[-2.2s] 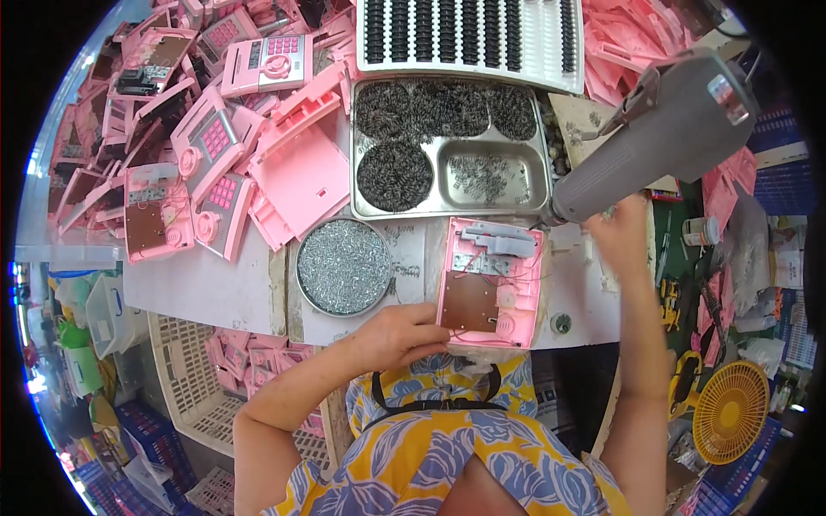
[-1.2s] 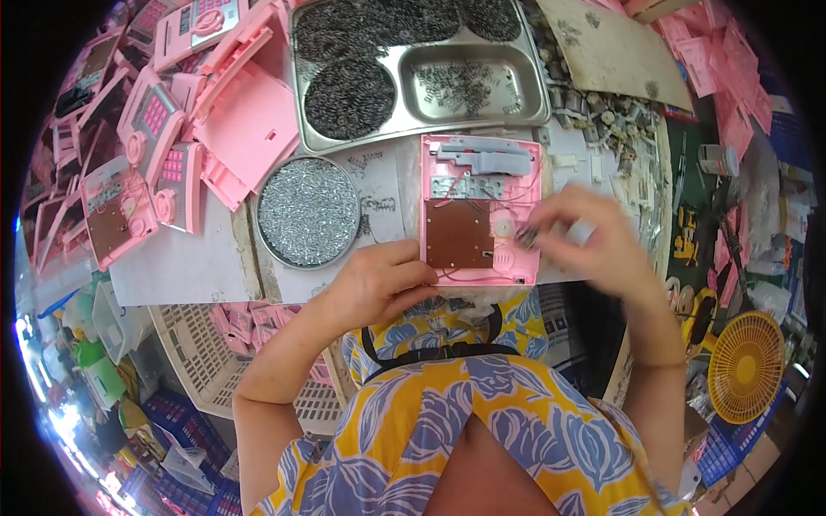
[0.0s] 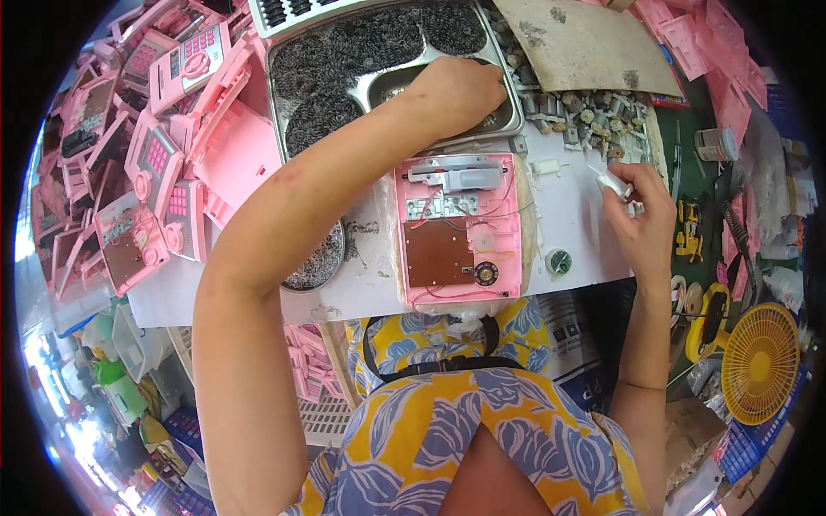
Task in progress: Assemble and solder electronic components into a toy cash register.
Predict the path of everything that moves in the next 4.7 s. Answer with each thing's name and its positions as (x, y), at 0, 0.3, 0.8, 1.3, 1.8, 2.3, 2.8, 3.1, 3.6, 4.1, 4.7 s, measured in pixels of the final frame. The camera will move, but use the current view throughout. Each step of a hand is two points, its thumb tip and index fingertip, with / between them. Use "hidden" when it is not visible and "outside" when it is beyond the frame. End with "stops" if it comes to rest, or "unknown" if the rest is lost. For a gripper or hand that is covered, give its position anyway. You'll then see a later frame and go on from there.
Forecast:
white plastic latch: (616, 184) (580, 239) (519, 271) (528, 264) (500, 242) stops
small metal spring: hidden hidden (494, 268) (487, 255) (480, 243) hidden hidden hidden hidden (480, 243) (480, 243)
small silver motor: hidden hidden hidden hidden hidden hidden hidden (556, 170) (592, 233) (624, 200) (633, 228)
left hand: (484, 100)/(485, 92) (494, 186)/(500, 172) (475, 263)/(490, 261) (470, 279)/(472, 263) (462, 263)/(462, 252) (460, 270)/(484, 244) (454, 274)/(488, 248) (495, 252)/(502, 220) (588, 219)/(582, 210) (611, 116)/(608, 105) (531, 50)/(527, 43)
right hand: (610, 194)/(614, 171) (575, 251)/(585, 222) (535, 287)/(529, 268) (525, 283)/(527, 250) (514, 254)/(512, 233) (506, 253)/(508, 232) (571, 141)/(585, 134) (561, 183)/(569, 166) (582, 251)/(603, 208) (638, 202)/(629, 186) (648, 247)/(644, 239)

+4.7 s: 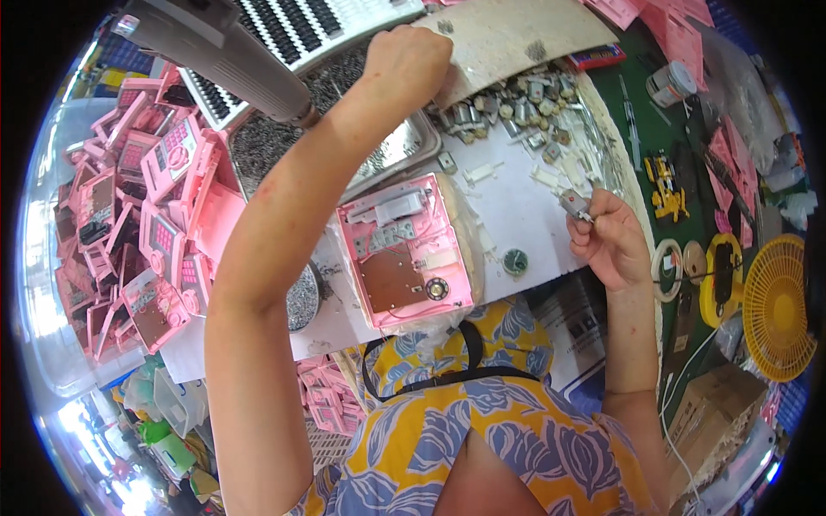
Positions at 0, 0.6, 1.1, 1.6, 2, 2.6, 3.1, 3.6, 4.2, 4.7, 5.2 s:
small silver motor: (576, 205) (531, 257) (519, 257) (459, 280) (455, 292) (443, 299) (501, 238) (438, 224) hidden hidden (433, 225)
left hand: (433, 67)/(429, 61) (438, 66)/(447, 53) (436, 293)/(441, 275) (443, 308)/(433, 277) (435, 301)/(426, 290) (431, 302)/(423, 290) (421, 254)/(418, 250) (386, 248)/(378, 243) (397, 242)/(388, 232) (408, 271)/(404, 262) (425, 269)/(425, 240)
right hand: (597, 219)/(593, 211) (542, 274)/(526, 241) (531, 272)/(517, 238) (464, 300)/(452, 256) (464, 310)/(452, 274) (461, 307)/(449, 292) (503, 253)/(498, 224) (454, 228)/(445, 212) (420, 241)/(416, 228) (435, 238)/(430, 230) (445, 261)/(439, 251)

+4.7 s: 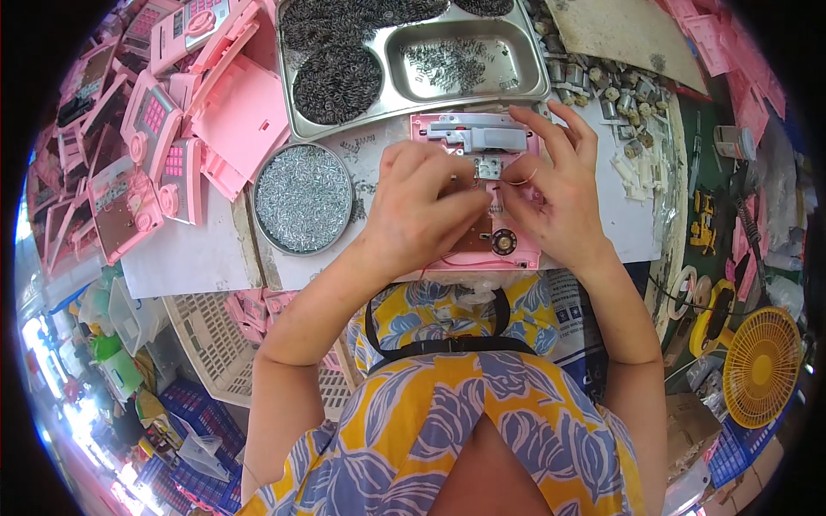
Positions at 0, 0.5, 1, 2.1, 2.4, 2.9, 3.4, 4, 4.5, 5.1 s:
black-handled soldering iron: hidden hidden (745, 272) (606, 246) (602, 244) (592, 250) (621, 245) (621, 242) (614, 241) (598, 238)
left hand: (473, 213)/(478, 202) (502, 216)/(515, 185) (493, 192)/(497, 188) (506, 187)/(508, 175) (506, 186)/(508, 174) (507, 186)/(508, 176) (508, 185)/(509, 175) (508, 187)/(509, 175) (515, 184)/(514, 173) (519, 181)/(514, 175)
right hand: (513, 186)/(515, 176) (526, 215)/(527, 202) (739, 251)/(743, 246) (601, 252)/(609, 236) (597, 248)/(605, 232) (582, 258)/(594, 241) (613, 254)/(627, 237) (613, 251)/(627, 234) (603, 251)/(617, 233) (586, 248)/(599, 228)

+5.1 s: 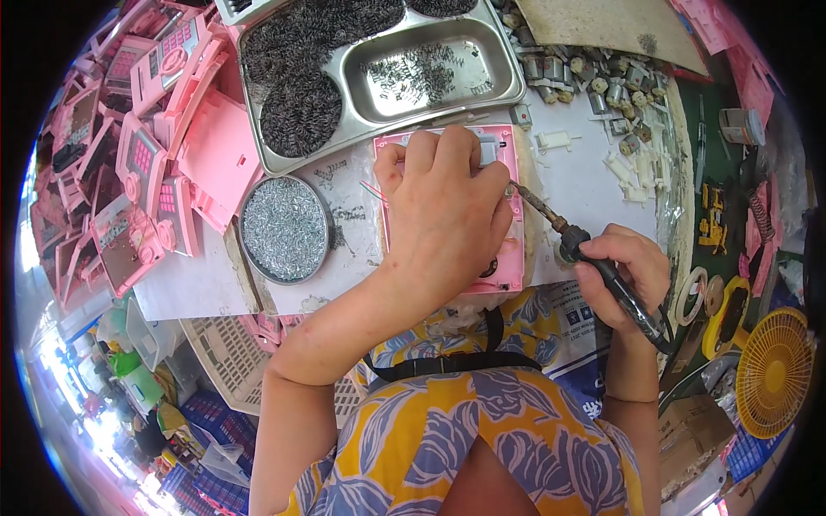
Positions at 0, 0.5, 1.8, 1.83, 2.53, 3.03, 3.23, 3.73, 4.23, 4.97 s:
black-handled soldering iron: (589, 253) (589, 252) (615, 245) (615, 243) (502, 125) (516, 137) (585, 194) (555, 230) (557, 234) (547, 215)
left hand: (497, 196)/(490, 191) (494, 203)/(490, 193) (403, 214)/(396, 193) (392, 216)/(388, 198) (458, 191)/(455, 185) (454, 181)/(447, 181) (446, 182)/(437, 178) stops
right hand: (575, 265)/(587, 244) (580, 265)/(591, 244) (602, 257)/(616, 238) (602, 257)/(616, 237) (483, 185)/(489, 106) (491, 192)/(502, 124) (572, 215)/(587, 185) (542, 243)/(553, 221) (550, 245)/(556, 229) (539, 228)/(545, 212)

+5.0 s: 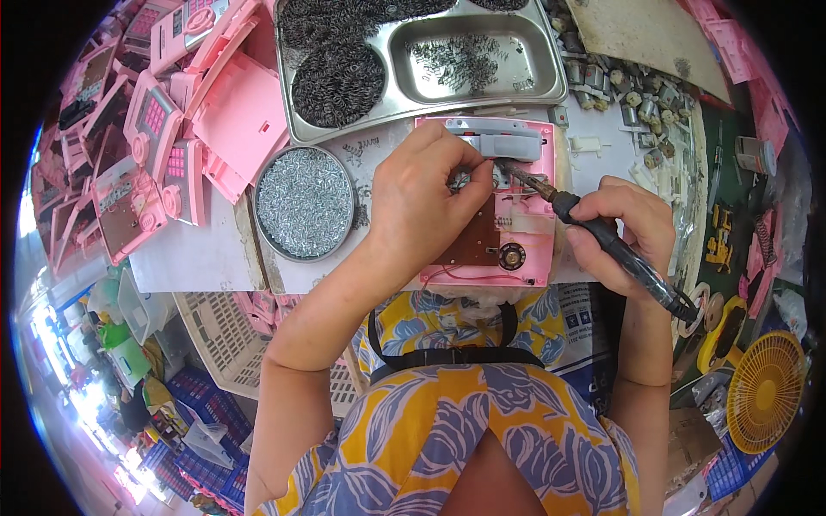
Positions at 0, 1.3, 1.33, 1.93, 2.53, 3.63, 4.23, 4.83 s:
black-handled soldering iron: (582, 215) (639, 255) (644, 254) (669, 270) (557, 190) (613, 303) (597, 300) (624, 304)
left hand: (485, 171)/(470, 170) (480, 172)/(467, 167) (478, 175)/(465, 168) (516, 244)/(523, 234) (512, 236)/(507, 231) (505, 245)/(509, 235) stops
right hand: (573, 227)/(581, 212) (627, 266)/(643, 247) (633, 266)/(649, 247) (656, 281)/(678, 259) (536, 232)/(548, 188) (605, 317)/(617, 295) (588, 311)/(595, 292) (616, 318)/(628, 293)

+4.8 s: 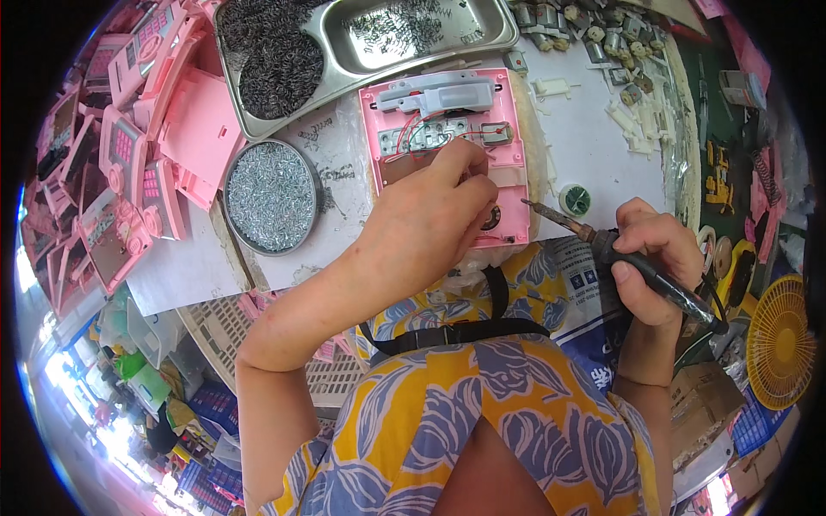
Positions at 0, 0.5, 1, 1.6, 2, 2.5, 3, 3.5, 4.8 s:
black-handled soldering iron: (619, 254) (603, 255) (595, 254) (614, 258) (661, 255) (670, 250) (767, 265) hidden hidden
left hand: (477, 209)/(484, 198) (478, 218)/(487, 205) (485, 222)/(492, 209) (479, 223)/(487, 211) (476, 213)/(485, 200) (471, 209)/(483, 191) (478, 210)/(484, 198) (457, 223)/(472, 199) (435, 163)/(457, 141)
right hand: (613, 270)/(622, 241) (597, 277)/(602, 247) (588, 273)/(594, 246) (609, 275)/(615, 246) (653, 271)/(665, 240) (668, 265)/(678, 236) (768, 263)/(773, 259) (778, 216)/(771, 206) (511, 135)/(531, 135)

